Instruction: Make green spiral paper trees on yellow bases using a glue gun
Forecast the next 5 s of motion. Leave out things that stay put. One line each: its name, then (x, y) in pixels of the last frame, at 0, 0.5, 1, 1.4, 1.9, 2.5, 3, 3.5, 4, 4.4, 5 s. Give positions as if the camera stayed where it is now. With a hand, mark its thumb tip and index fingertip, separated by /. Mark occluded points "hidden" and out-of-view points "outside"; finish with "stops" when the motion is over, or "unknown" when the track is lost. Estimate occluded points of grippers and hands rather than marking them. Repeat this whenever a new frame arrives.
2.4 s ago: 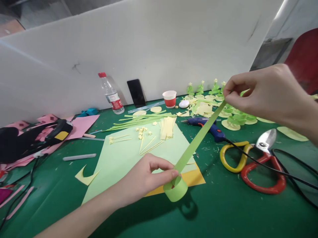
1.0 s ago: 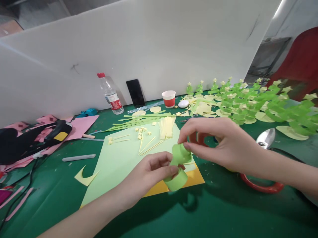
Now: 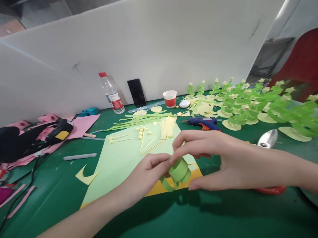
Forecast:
green spiral paper strip: (177, 173) (179, 170) (183, 172) (184, 176) (160, 149) (159, 171) (171, 162) (170, 165) (166, 169) (177, 159) (177, 158)
left hand: (175, 159)/(180, 176) (183, 169)/(180, 190) (171, 162)/(173, 149) (172, 161)/(171, 165) (139, 137)/(141, 142) (162, 153)/(158, 161) (163, 142)/(165, 148) (177, 154)/(183, 159) (187, 170)/(181, 160) (166, 143)/(176, 139) (177, 161)/(183, 147)
right hand: (188, 180)/(175, 171) (191, 156)/(192, 161) (192, 161)/(181, 153) (190, 160)/(180, 158) (178, 159)/(173, 163) (176, 147)/(169, 147) (175, 159)/(180, 165) (174, 157)/(177, 161) (172, 161)/(177, 168) (178, 149)/(181, 150) (180, 149)/(181, 153)

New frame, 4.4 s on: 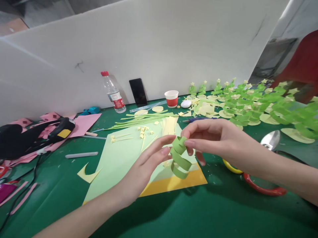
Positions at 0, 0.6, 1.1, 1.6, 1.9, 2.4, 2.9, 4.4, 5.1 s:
green spiral paper strip: (180, 159) (180, 157) (179, 171) (179, 169) (182, 163) (179, 173) (182, 185) (177, 177) (177, 177)
yellow star-topped stick: hidden hidden hidden hidden hidden hidden hidden (182, 140) (180, 147)
left hand: (169, 143)/(178, 138) (179, 161)/(185, 147) (180, 155)/(187, 150) (179, 157)/(185, 156) (170, 154)/(183, 150) (182, 161)/(187, 157) (187, 174)/(202, 173) (183, 169)/(183, 178) (183, 167)/(185, 170)
right hand: (181, 148)/(184, 149) (183, 149)/(184, 152) (180, 167)/(180, 158) (186, 141)/(188, 142) (188, 132)/(189, 135) (180, 159)/(178, 158) (181, 164)/(178, 161) (177, 139)/(179, 143) (173, 149)/(177, 157)

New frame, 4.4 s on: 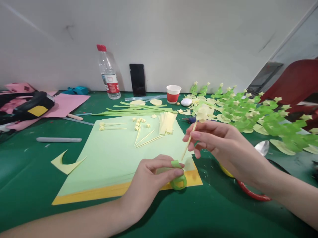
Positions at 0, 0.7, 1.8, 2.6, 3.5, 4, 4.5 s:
green spiral paper strip: (178, 177) (178, 177) (171, 181) (181, 173) (178, 185) (177, 182) (182, 182)
yellow star-topped stick: (191, 137) (187, 144) (183, 151) (189, 149) (181, 153) (177, 155) (179, 157)
left hand: (185, 169)/(185, 178) (187, 167)/(187, 170) (179, 159)/(170, 162) (185, 182)/(177, 180) (187, 166)/(185, 170) (187, 167)/(186, 173) (189, 171)/(178, 178)
right hand: (188, 135)/(189, 140) (182, 146)/(186, 155) (177, 152)/(178, 159) (183, 147)/(184, 155) (178, 167)/(186, 168) (176, 165)/(180, 164) (181, 163)/(181, 164)

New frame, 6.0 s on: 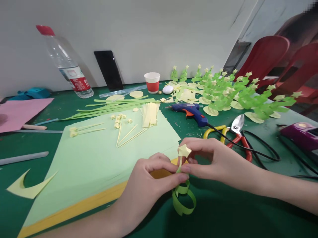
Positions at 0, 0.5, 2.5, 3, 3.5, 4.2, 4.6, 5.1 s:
green spiral paper strip: (183, 194) (187, 196) (177, 158) (175, 160) stops
yellow star-topped stick: (181, 163) (183, 165) (167, 136) stops
blue glue gun: (190, 111) (190, 111) hidden (209, 121) (205, 121) stops
left hand: (187, 178)/(187, 183) (189, 178)/(192, 183) (174, 147)/(175, 148) (175, 147)/(176, 152) (174, 147)/(175, 151) (175, 148)/(175, 152) (174, 147)/(175, 151) (174, 145)/(174, 150)

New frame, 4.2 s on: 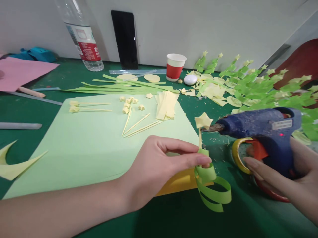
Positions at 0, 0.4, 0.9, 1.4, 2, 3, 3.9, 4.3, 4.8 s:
green spiral paper strip: (211, 182) (210, 180) (210, 179) (212, 181) (215, 183) (203, 179) (203, 179) (203, 180) (202, 181)
yellow star-topped stick: (200, 138) (200, 137) (199, 137) (200, 136) (201, 138) (210, 141) (212, 146) (212, 147) (213, 150)
blue glue gun: (263, 130) (265, 130) (263, 131) (249, 116) (245, 119) stops
left hand: (214, 161)/(218, 170) (211, 159)/(216, 167) (211, 155)/(215, 165) (212, 157)/(213, 164) (212, 162)/(217, 169) (212, 165)/(217, 172) (215, 168)/(219, 173) (215, 168)/(218, 174) (214, 170)/(220, 174)
right hand: (238, 159)/(253, 156) (242, 156)/(257, 156) (242, 155)/(265, 162) (235, 134)/(260, 137) (207, 153)/(205, 157) (215, 145)/(223, 158) (212, 140)/(218, 148) (209, 144)/(219, 149) (207, 148)/(218, 145)

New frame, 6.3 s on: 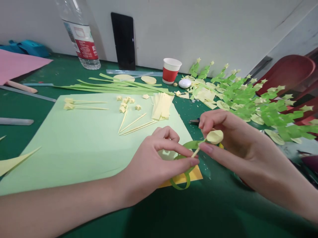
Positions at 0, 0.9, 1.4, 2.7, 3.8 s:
green spiral paper strip: (184, 165) (185, 162) (196, 153) (194, 161) (197, 162)
yellow star-topped stick: (200, 149) (200, 146) (210, 135) (203, 136) (203, 137)
left hand: (198, 159)/(197, 168) (199, 157)/(195, 163) (202, 148)/(195, 137) (202, 150)/(204, 132) (197, 151)/(193, 150)
right hand: (198, 143)/(205, 138) (204, 143)/(208, 136) (212, 132)/(214, 126) (210, 128)/(206, 125) (208, 130)/(208, 129)

